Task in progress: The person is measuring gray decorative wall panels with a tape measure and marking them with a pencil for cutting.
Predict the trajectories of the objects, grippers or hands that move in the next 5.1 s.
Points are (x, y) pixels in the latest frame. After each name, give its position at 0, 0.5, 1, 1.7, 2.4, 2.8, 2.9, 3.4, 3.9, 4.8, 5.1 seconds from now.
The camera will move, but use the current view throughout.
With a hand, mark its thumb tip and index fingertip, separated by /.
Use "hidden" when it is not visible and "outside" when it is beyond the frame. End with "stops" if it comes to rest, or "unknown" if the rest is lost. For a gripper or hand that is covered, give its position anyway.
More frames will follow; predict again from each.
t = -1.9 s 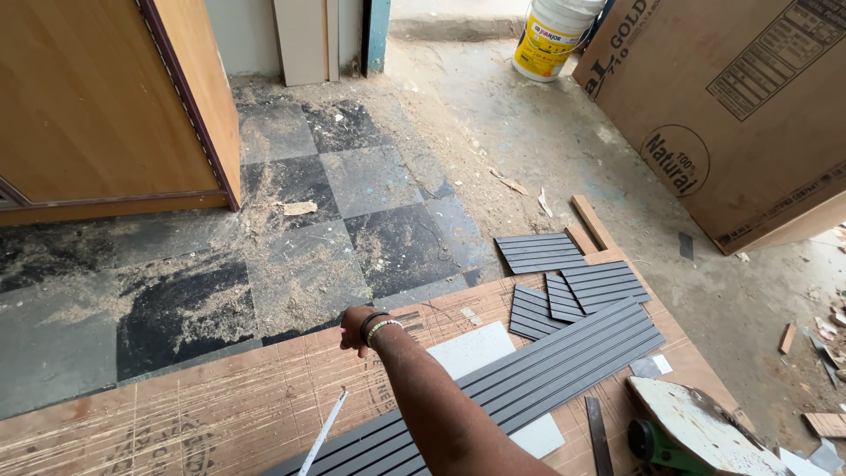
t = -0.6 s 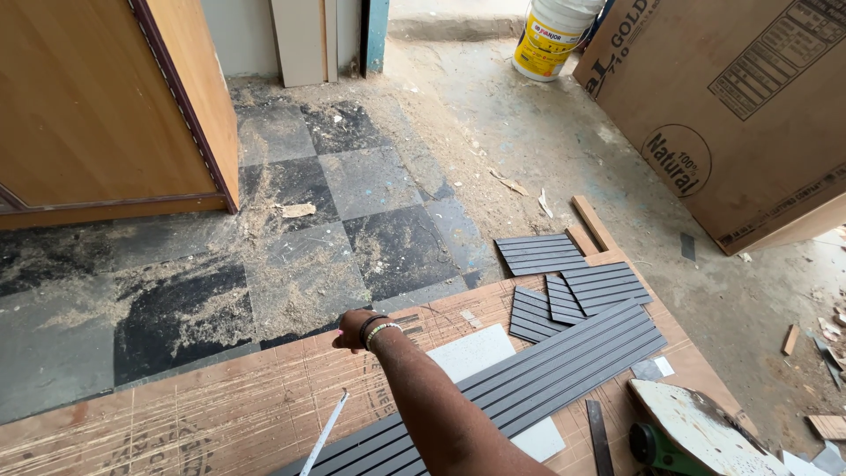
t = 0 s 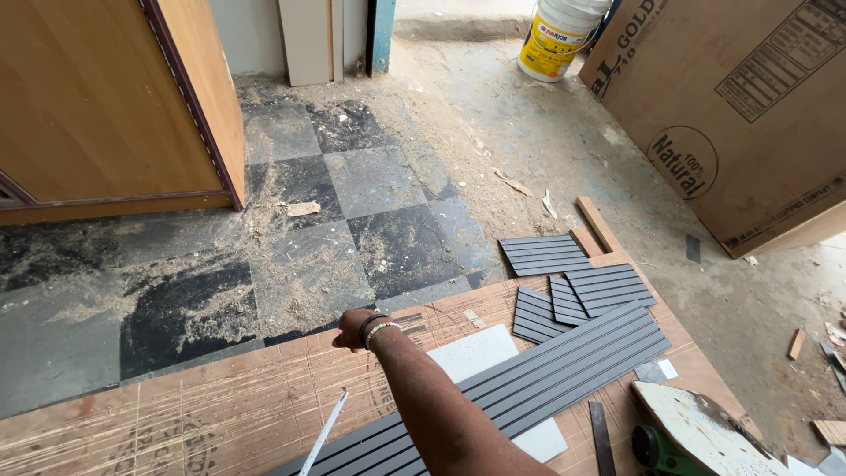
pink pencil: hidden (316, 286) (248, 367) (291, 437) (299, 420) (314, 439) (307, 440) (303, 445) stops
right hand: (334, 344)/(355, 354) (284, 296)/(300, 326) (241, 382)/(246, 376) (273, 453)/(266, 441) (273, 428)/(262, 429) (292, 459)/(293, 460) (288, 467)/(289, 466) (286, 472)/(281, 472) stops

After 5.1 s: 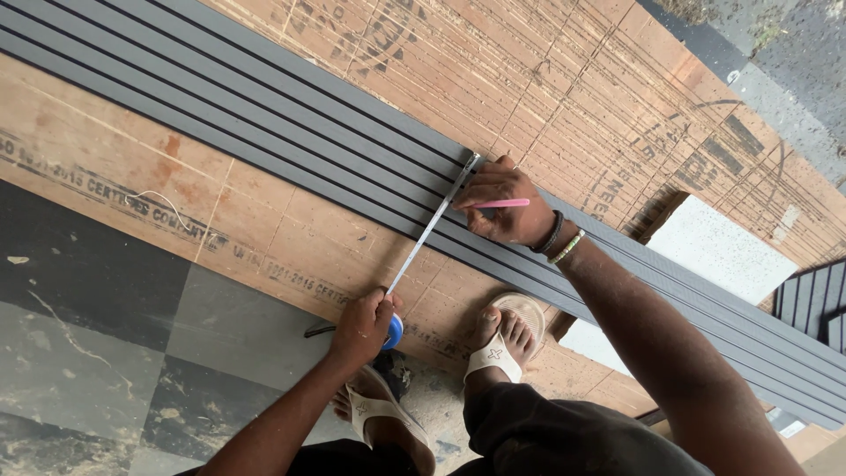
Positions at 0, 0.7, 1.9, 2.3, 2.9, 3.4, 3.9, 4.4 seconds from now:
blue tape measure: (391, 329) (390, 328) (391, 327) (384, 320) (371, 392) (373, 394) (377, 395) (445, 275)
pink pencil: (496, 204) (501, 202) (499, 207) (504, 238) (502, 241) (507, 241) (508, 238) hidden
left hand: (388, 296)/(395, 304) (388, 296)/(394, 303) (388, 293)/(394, 301) (378, 290)/(388, 298) (359, 338)/(382, 348) (359, 340)/(384, 350) (362, 344)/(386, 352) (389, 332)/(404, 330)
right hand: (463, 215)/(461, 209) (468, 210)/(463, 206) (464, 213)/(462, 212) (467, 226)/(462, 223) (468, 223)/(462, 214) (476, 219)/(467, 216) (476, 222)/(466, 215) (514, 279)/(511, 278)

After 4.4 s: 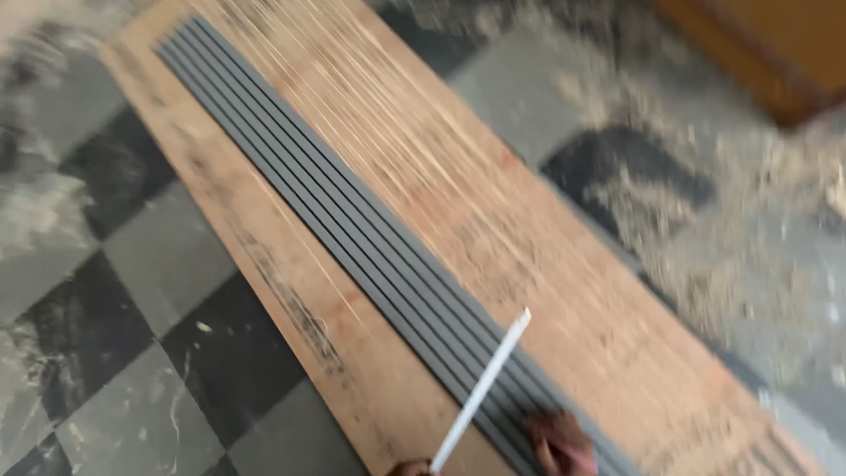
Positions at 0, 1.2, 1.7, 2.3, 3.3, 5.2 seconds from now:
blue tape measure: (476, 397) (480, 387) (476, 395) (468, 394) outside hidden
pink pencil: hidden (560, 419) (559, 431) (558, 430) (524, 399) hidden
left hand: (412, 429)/(422, 435) (442, 438)/(437, 440) (435, 460)/(433, 453) (439, 467)/(434, 456) (389, 462)/outside unknown
right hand: (536, 424)/(535, 422) (544, 403)/(541, 405) (533, 421)/(530, 410) (533, 423)/(529, 417) (501, 405)/(499, 399) (665, 417)/(678, 412)

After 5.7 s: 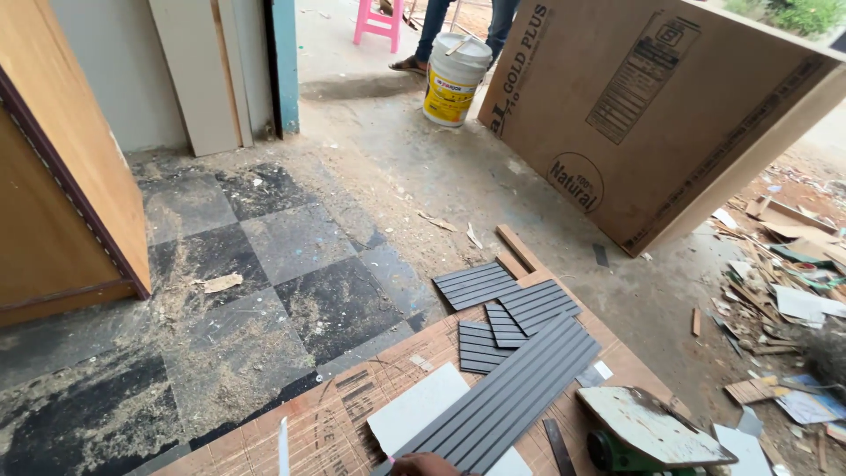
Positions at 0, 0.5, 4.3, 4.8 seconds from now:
right hand: (394, 475)/outside (466, 463)/(464, 465) unknown

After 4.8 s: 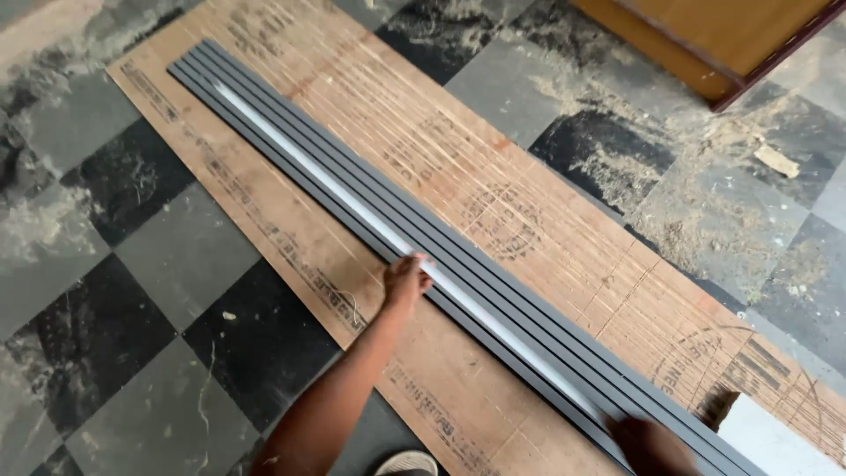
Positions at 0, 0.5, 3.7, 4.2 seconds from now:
blue tape measure: (416, 262) (372, 253) (494, 384) outside
left hand: (412, 249)/(423, 256) (367, 244)/(371, 246) unknown
right hand: (597, 412)/(603, 419) (482, 327)/(491, 345) outside outside

